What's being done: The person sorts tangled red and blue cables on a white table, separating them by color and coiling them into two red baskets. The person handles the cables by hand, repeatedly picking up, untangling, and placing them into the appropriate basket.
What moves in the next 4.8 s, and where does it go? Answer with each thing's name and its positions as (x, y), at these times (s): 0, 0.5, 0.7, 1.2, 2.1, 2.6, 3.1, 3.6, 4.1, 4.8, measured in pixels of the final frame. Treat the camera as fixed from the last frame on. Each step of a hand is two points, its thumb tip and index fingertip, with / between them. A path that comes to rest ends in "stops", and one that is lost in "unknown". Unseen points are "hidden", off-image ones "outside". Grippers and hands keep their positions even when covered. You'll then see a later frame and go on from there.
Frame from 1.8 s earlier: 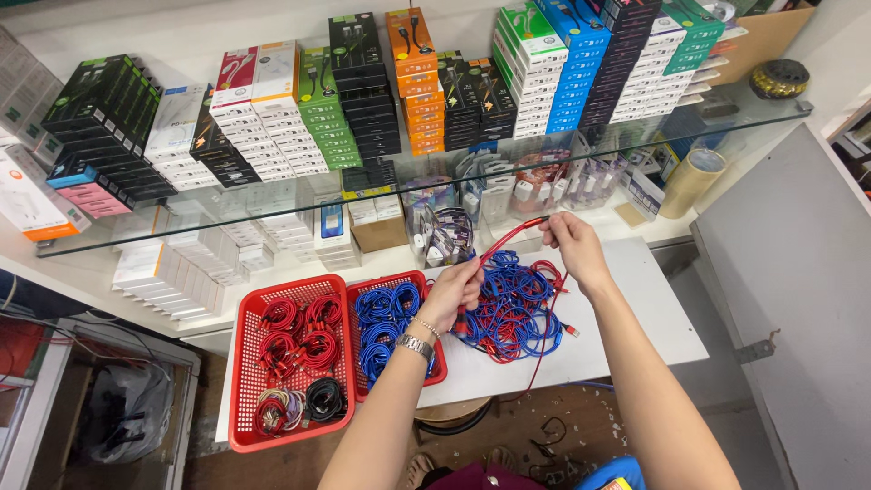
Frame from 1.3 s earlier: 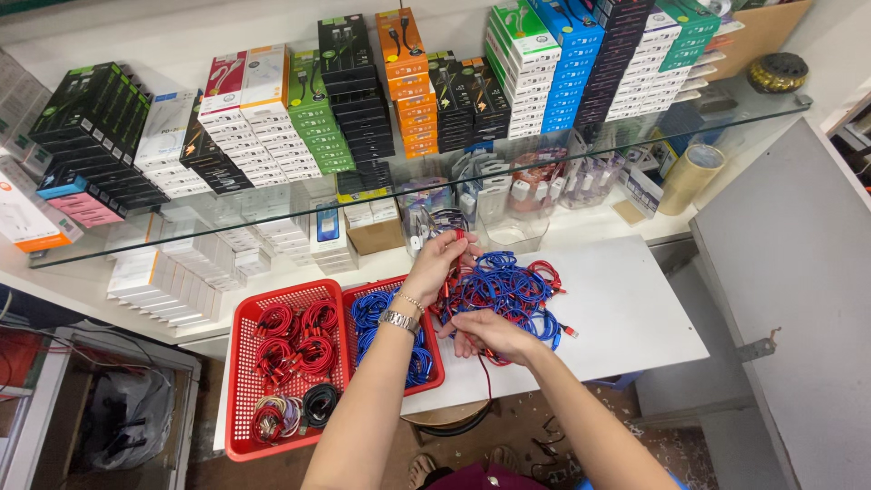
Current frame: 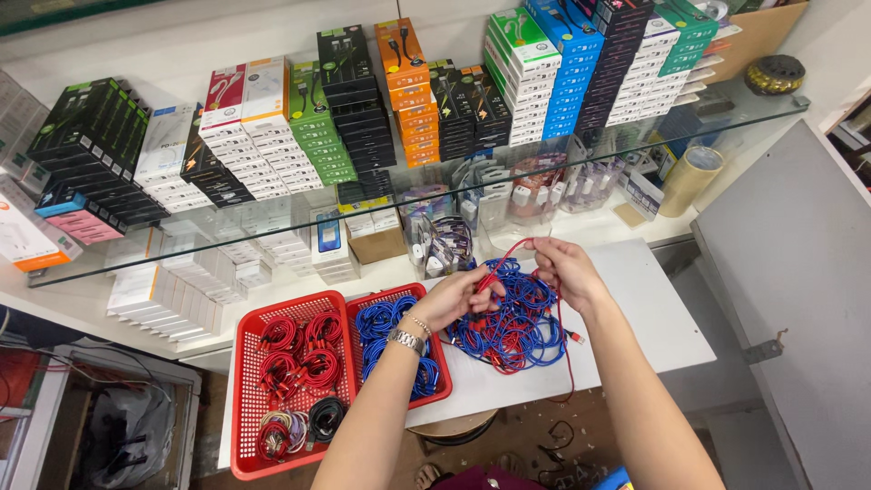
red braided cable: (501, 264) (464, 278) (489, 285) (472, 270) (472, 268) (486, 289) (462, 280) (477, 290) (483, 281) (493, 290)
left hand: (483, 268)/(499, 294) (468, 257)/(480, 267) (484, 277)/(490, 299) (457, 245)/(481, 253) (461, 243)/(475, 250) (483, 266)/(477, 290) (456, 244)/(468, 252) (478, 273)/(483, 290) (480, 288)/(481, 268) (484, 291)/(496, 278)
right hand: (537, 246)/(526, 252) (484, 315)/(472, 331) (526, 261)/(514, 273) (486, 314)/(475, 330) (478, 313)/(469, 327) (530, 271)/(521, 274) (480, 295)/(473, 292) (491, 289)/(496, 261) (497, 282)/(503, 273) (500, 288)/(509, 271)

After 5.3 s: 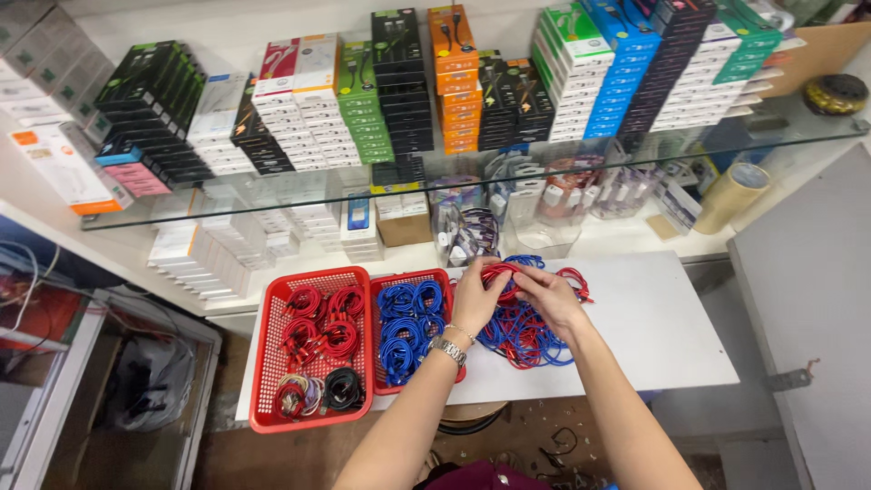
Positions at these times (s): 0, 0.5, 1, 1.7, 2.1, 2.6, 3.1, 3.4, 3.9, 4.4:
red braided cable: (499, 280) (421, 283) (330, 310) (297, 322) (292, 308) (298, 331) stops
left hand: (506, 273)/(495, 263) (404, 285)/(404, 275) (306, 315)/(312, 306) (273, 325)/(274, 327) (290, 308)/(282, 300) (409, 294)/(401, 284) (478, 293)/(471, 289) (485, 300)/(481, 292) (491, 337)/(493, 319) (485, 292)/(488, 294)
right hand: (518, 276)/(509, 267) (436, 277)/(429, 264) (348, 298)/(340, 291) (304, 305)/(304, 303) (310, 292)/(313, 290) (412, 284)/(411, 283) (515, 295)/(533, 288) (512, 295)/(512, 289) (505, 289)/(501, 281) (524, 290)/(530, 274)

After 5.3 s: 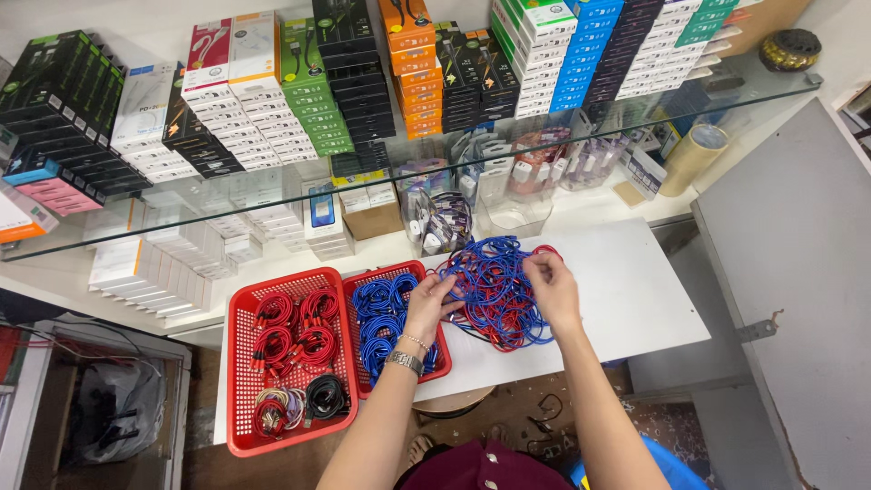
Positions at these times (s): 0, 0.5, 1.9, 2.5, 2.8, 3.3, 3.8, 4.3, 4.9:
blue braided cable: (490, 276) (472, 279) (502, 274) (488, 282) (494, 298) (510, 326) (577, 286) (516, 284) (513, 277)
left hand: (452, 277)/(454, 284) (425, 279)/(432, 282) (453, 282)/(451, 289) (480, 279)/(487, 270) (482, 291)/(486, 275) (487, 295)/(488, 286) (484, 267)/(479, 262) (463, 253)/(459, 251) (492, 263)/(492, 260)
right hand: (523, 267)/(527, 261) (521, 284)/(515, 278) (560, 263)/(546, 272) (500, 279)/(494, 275) (503, 280)/(499, 287) (509, 313)/(508, 325) (578, 289)/(575, 285) (539, 277)/(528, 286) (529, 286)/(521, 280)

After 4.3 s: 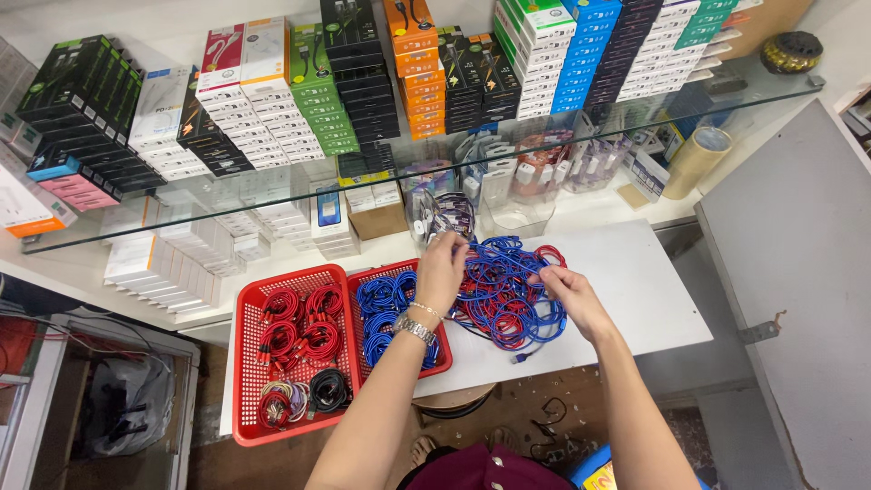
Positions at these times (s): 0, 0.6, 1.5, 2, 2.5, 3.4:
blue braided cable: (517, 279) (514, 272) (528, 260) (518, 262) (541, 240) (511, 275)
left hand: (465, 247)/(461, 245) (493, 257)/(493, 255) (482, 267)/(487, 270) (494, 264)/(497, 266) (498, 258)/(501, 283) (501, 283)/(503, 292)
right hand: (540, 273)/(529, 282) (530, 281)/(522, 276) (544, 258)/(537, 252) (529, 265)/(525, 260) (580, 234)/(571, 239) (519, 275)/(512, 268)

